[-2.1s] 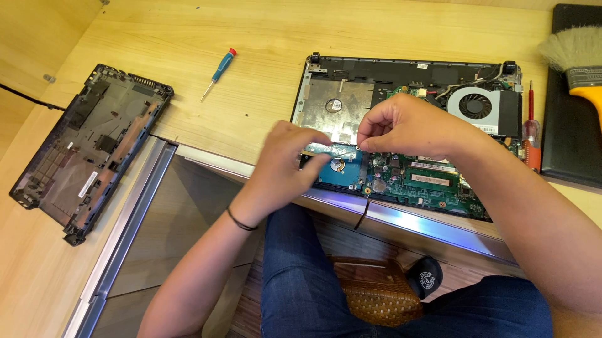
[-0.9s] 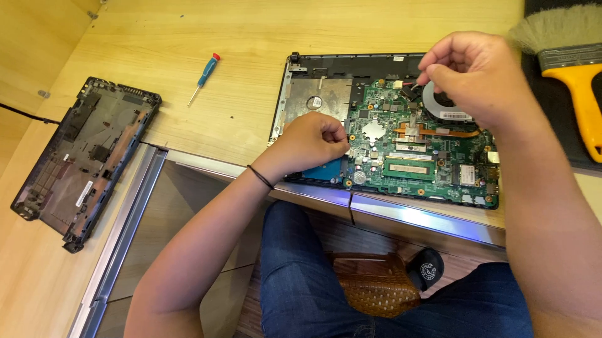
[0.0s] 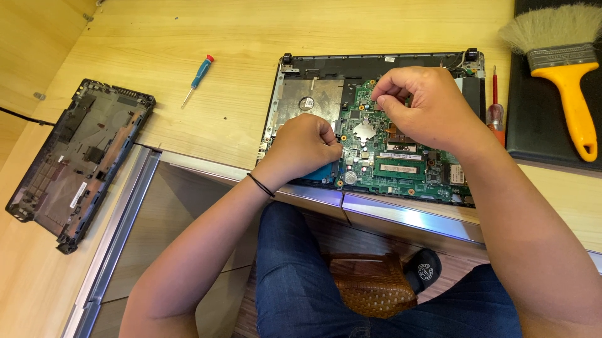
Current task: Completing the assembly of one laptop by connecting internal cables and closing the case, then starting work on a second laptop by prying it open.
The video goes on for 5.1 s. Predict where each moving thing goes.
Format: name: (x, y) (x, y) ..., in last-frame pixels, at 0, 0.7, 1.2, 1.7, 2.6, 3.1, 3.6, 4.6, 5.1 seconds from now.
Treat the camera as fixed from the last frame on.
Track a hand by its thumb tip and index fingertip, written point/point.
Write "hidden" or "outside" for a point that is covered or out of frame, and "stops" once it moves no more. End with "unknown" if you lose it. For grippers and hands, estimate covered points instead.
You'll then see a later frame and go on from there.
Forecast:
left hand: (338, 149)/(334, 153) (340, 150)/(333, 155) (341, 149)/(335, 157) (342, 148)/(334, 156) (340, 148)/(334, 155) (339, 146)/(334, 154) (339, 146)/(335, 154) (339, 148)/(332, 154) (310, 154)/(315, 144)
right hand: (383, 99)/(374, 100) (381, 105)/(369, 108) (361, 153)/(357, 159) (364, 156)/(359, 164) (365, 158)/(359, 163) (364, 156)/(354, 162) (363, 157)/(354, 162) (363, 167)/(356, 172) (357, 146)/(348, 154)

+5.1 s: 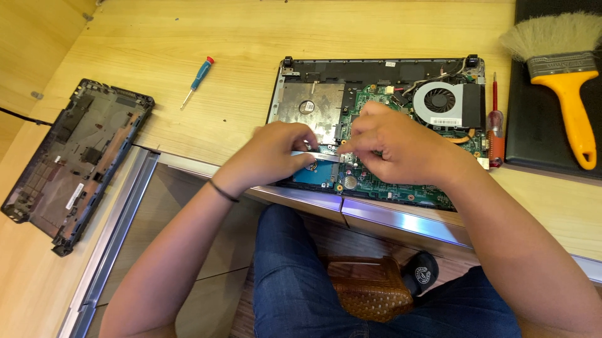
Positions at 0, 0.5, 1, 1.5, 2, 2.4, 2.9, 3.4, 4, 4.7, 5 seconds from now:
white flat ribbon cable: (315, 156) (282, 152) (266, 152) hidden hidden hidden hidden hidden hidden (257, 153) (260, 154)
left hand: (308, 159)/(314, 149) (268, 156)/(278, 139) (248, 161)/(254, 147) (240, 167)/(247, 153) (238, 171)/(249, 151) (239, 171)/(253, 153) (237, 172)/(250, 155) (238, 171)/(252, 154) (237, 171)/(253, 154) (237, 172)/(253, 153) (243, 174)/(261, 155)
right hand: (355, 152)/(346, 159) (296, 157)/(286, 143) (271, 150)/(266, 151) (269, 146)/(266, 152) (265, 147)/(260, 152) (260, 147)/(258, 153) (257, 149)/(264, 158) (264, 151)/(258, 153) (265, 153)/(259, 155) (263, 153)/(259, 155) (264, 153)/(262, 159)

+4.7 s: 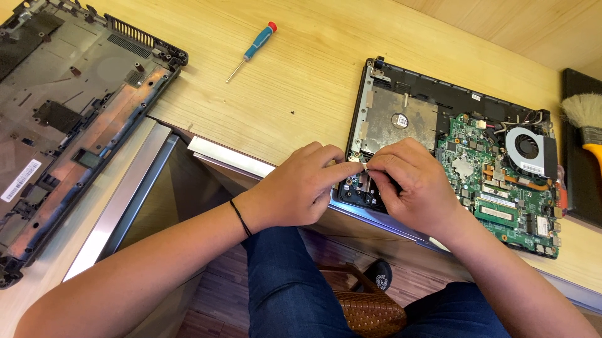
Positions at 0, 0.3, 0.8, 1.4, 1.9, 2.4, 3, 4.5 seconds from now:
white flat ribbon cable: (365, 167) (365, 168) (366, 168) (397, 176) (395, 177) (400, 178) stops
left hand: (327, 185)/(363, 168) (328, 187)/(365, 170) (328, 189)/(366, 168) (335, 185)/(363, 168) (341, 171)/(364, 169) (328, 172)/(366, 168) (324, 174)/(365, 169) (283, 143)/(315, 111)
right hand: (371, 168)/(367, 170) (372, 169)/(371, 177) (372, 170)/(367, 175) (389, 207)/(387, 174) (389, 210)/(396, 176) (433, 216)/(441, 190) (434, 217)/(443, 191) (547, 276)/(547, 262)

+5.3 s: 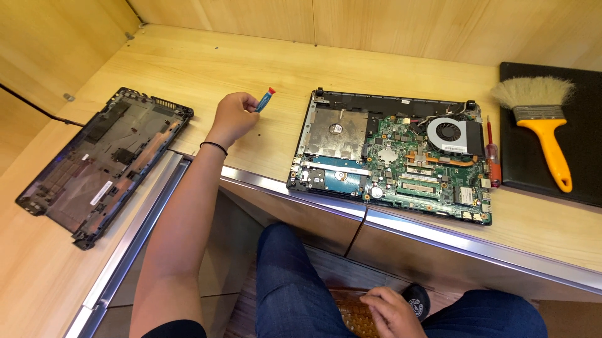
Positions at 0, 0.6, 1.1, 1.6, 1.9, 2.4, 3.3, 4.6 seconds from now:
small blue screwdriver with red cap: (261, 104) (260, 89) (286, 76) (496, 120) (579, 141) (597, 136) hidden hidden
black laptop bottom cover: (105, 164) (105, 164) (105, 164) (105, 164) (105, 164) (105, 164) (105, 161) (59, 154)
left hand: (252, 115)/(260, 110) (256, 101)/(262, 95) (296, 85)/(300, 79) (479, 129)/(489, 126) (553, 146)/(569, 146) (573, 164)/outside (160, 190)/(126, 178) outside/(15, 191)
right hand: (370, 306)/(360, 299) (384, 297)/(374, 294) (381, 296)/(373, 293) (381, 292)/(376, 291) (389, 286)/(383, 286) (390, 287)/(384, 285) (383, 294)/(377, 289) (379, 298)/(372, 286)

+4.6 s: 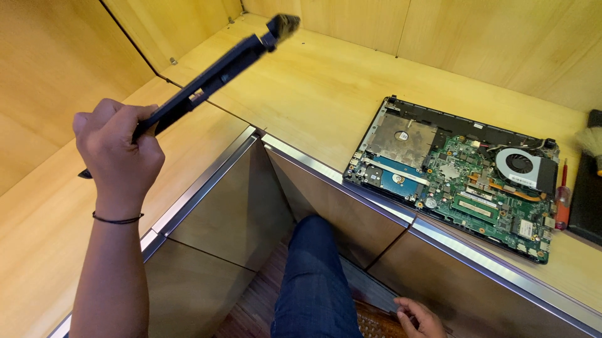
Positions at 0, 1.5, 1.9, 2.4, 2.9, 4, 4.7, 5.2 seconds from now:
black laptop bottom cover: (183, 100) (413, 248) (315, 227) (317, 185) (382, 160) (437, 154) (427, 178) (430, 180)
Acer laptop: (456, 175) (456, 175) (457, 169) (440, 155) (455, 159) (435, 158) (425, 181) (430, 182)
left hand: (133, 138)/(155, 118) (326, 198)/(339, 180) (245, 213)/(251, 195) (249, 186)/(252, 162) (303, 132)/(304, 120) (377, 122)/(371, 107) (336, 176)/(327, 162) (336, 191)/(327, 179)
right hand: (400, 314)/(395, 301) (530, 336)/(539, 306) (510, 250)/(549, 228) (497, 240)/(497, 208) (531, 233)/(526, 203) (508, 197)/(528, 190) (515, 247)/(532, 226) (435, 247)/(409, 238)

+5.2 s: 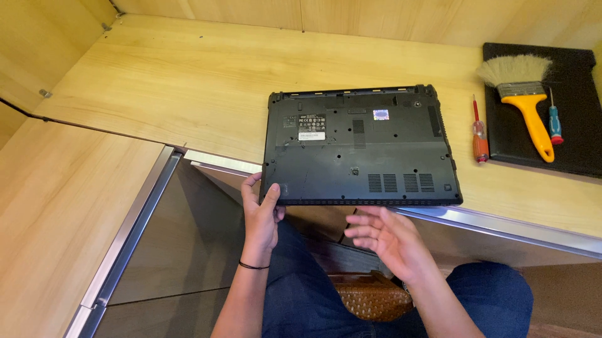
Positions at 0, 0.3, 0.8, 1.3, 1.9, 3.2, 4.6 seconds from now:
black laptop bottom cover: (359, 147) (355, 159) (349, 168) (342, 210) (352, 268) (376, 298) hidden
Acer laptop: (359, 150) (355, 162) (349, 170) (342, 211) (352, 263) (376, 287) (333, 297)
left hand: (274, 186)/(262, 177) (270, 204)/(258, 196) (265, 209)/(271, 202) (258, 223)/(268, 212) (264, 255)/(274, 244) (294, 258)/(293, 256) (133, 299)/(187, 271)
right hand: (380, 211)/(356, 210) (374, 202)/(362, 216) (424, 211)/(408, 228) (434, 269)/(419, 264) (455, 260)/(439, 243) (507, 270)/(471, 273) (492, 261)/(477, 191)

